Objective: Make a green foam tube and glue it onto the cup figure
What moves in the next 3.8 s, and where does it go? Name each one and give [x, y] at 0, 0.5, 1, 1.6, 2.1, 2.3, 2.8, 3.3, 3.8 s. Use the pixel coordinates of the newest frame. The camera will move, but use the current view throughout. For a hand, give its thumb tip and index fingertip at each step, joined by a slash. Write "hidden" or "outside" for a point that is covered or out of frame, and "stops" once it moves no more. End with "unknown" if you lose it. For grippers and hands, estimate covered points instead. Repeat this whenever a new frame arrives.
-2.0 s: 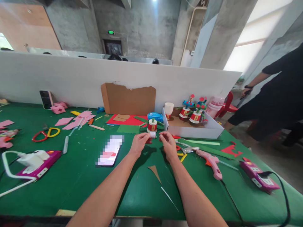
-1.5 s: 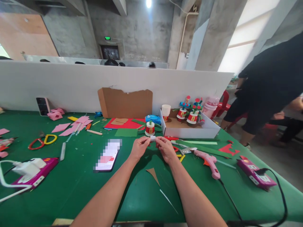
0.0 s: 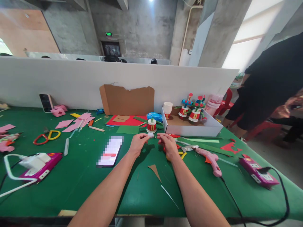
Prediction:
right hand: [159, 134]/[158, 134] [155, 136]/[156, 138] [157, 133]/[159, 139] [156, 134]/[158, 139] [154, 139]/[155, 141] stops

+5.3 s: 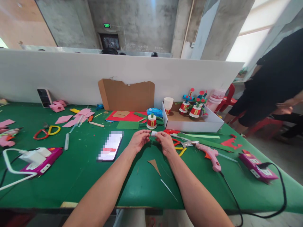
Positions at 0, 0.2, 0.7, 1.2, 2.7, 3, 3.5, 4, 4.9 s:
left hand: [150, 133]/[150, 131] [152, 130]/[151, 133] [155, 133]/[151, 136] [154, 133]/[151, 135] [157, 135]/[158, 137] stops
right hand: [155, 133]/[156, 135] [155, 133]/[156, 135] [153, 134]/[154, 136] [153, 133]/[154, 135] [150, 134]/[149, 131] stops

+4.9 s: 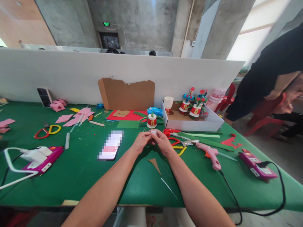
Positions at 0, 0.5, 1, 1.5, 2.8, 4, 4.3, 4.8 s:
left hand: [157, 135]/[157, 136] [157, 135]/[157, 136] [157, 134]/[158, 136] [151, 128]/[151, 128] [154, 131]/[152, 134] [152, 132]/[155, 133] [151, 130]/[153, 131] [152, 130]/[152, 133]
right hand: [151, 133]/[150, 132] [150, 133]/[149, 132] [155, 128]/[151, 133] [155, 131]/[157, 131] [153, 131]/[154, 133] [154, 131]/[155, 135] [155, 131]/[154, 133] [159, 127]/[156, 132]

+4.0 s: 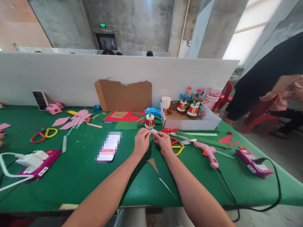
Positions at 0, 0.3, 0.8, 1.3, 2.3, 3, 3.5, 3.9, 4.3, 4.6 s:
left hand: [150, 132]/[153, 133] [149, 130]/[151, 131] [150, 131]/[150, 133] [152, 133]/[152, 134] [153, 132]/[152, 134] [148, 128]/[147, 130] [152, 131]/[151, 134] stops

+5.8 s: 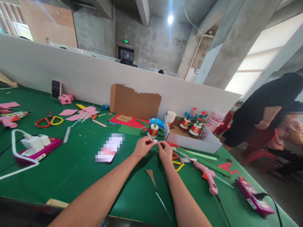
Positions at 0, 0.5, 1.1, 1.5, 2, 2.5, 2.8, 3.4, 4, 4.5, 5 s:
small roll of clear tape: [155, 141] [153, 139] [155, 140] [154, 141] [153, 141] [157, 140] [155, 139] [155, 142] [170, 138] [164, 140] [161, 145]
left hand: [156, 142]/[154, 144] [154, 139]/[153, 142] [156, 140]/[152, 143] [154, 140]/[152, 144] [155, 141]/[151, 144] [156, 142]/[154, 144] [154, 141]/[153, 142] [148, 137]/[150, 137] [153, 140]/[154, 145] [151, 145]/[153, 147] [140, 151]/[146, 151]
right hand: [158, 142]/[157, 144] [162, 139]/[162, 143] [157, 141]/[155, 144] [157, 141]/[155, 144] [155, 142]/[154, 145] [159, 140]/[157, 143] [161, 138]/[159, 141] [155, 142]/[157, 139] [170, 137]/[171, 136] [166, 138]/[164, 139] [159, 146]/[158, 142]

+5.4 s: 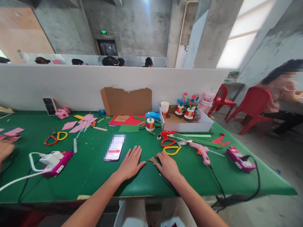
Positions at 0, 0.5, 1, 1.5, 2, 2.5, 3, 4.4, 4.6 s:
triangular brown cardboard scrap: [152, 160] [156, 160] [171, 161] [168, 174] [198, 165] hidden hidden hidden hidden
green foam sheet: [129, 129] [129, 129] [129, 129] [129, 129] [129, 129] [129, 129] [129, 129] [152, 130] [159, 141]
left hand: [143, 160]/[143, 149] [149, 162]/[147, 149] [153, 159]/[151, 145] [158, 164]/[159, 150] [161, 168]/[156, 152] [205, 211]/[203, 185] unknown
right hand: [155, 164]/[156, 160] [162, 161]/[159, 160] [173, 163]/[170, 164] [174, 176]/[171, 176] [195, 168]/[192, 168] [184, 154]/[181, 152] [170, 152]/[168, 153] [163, 128]/[151, 135] [161, 133]/[156, 134]

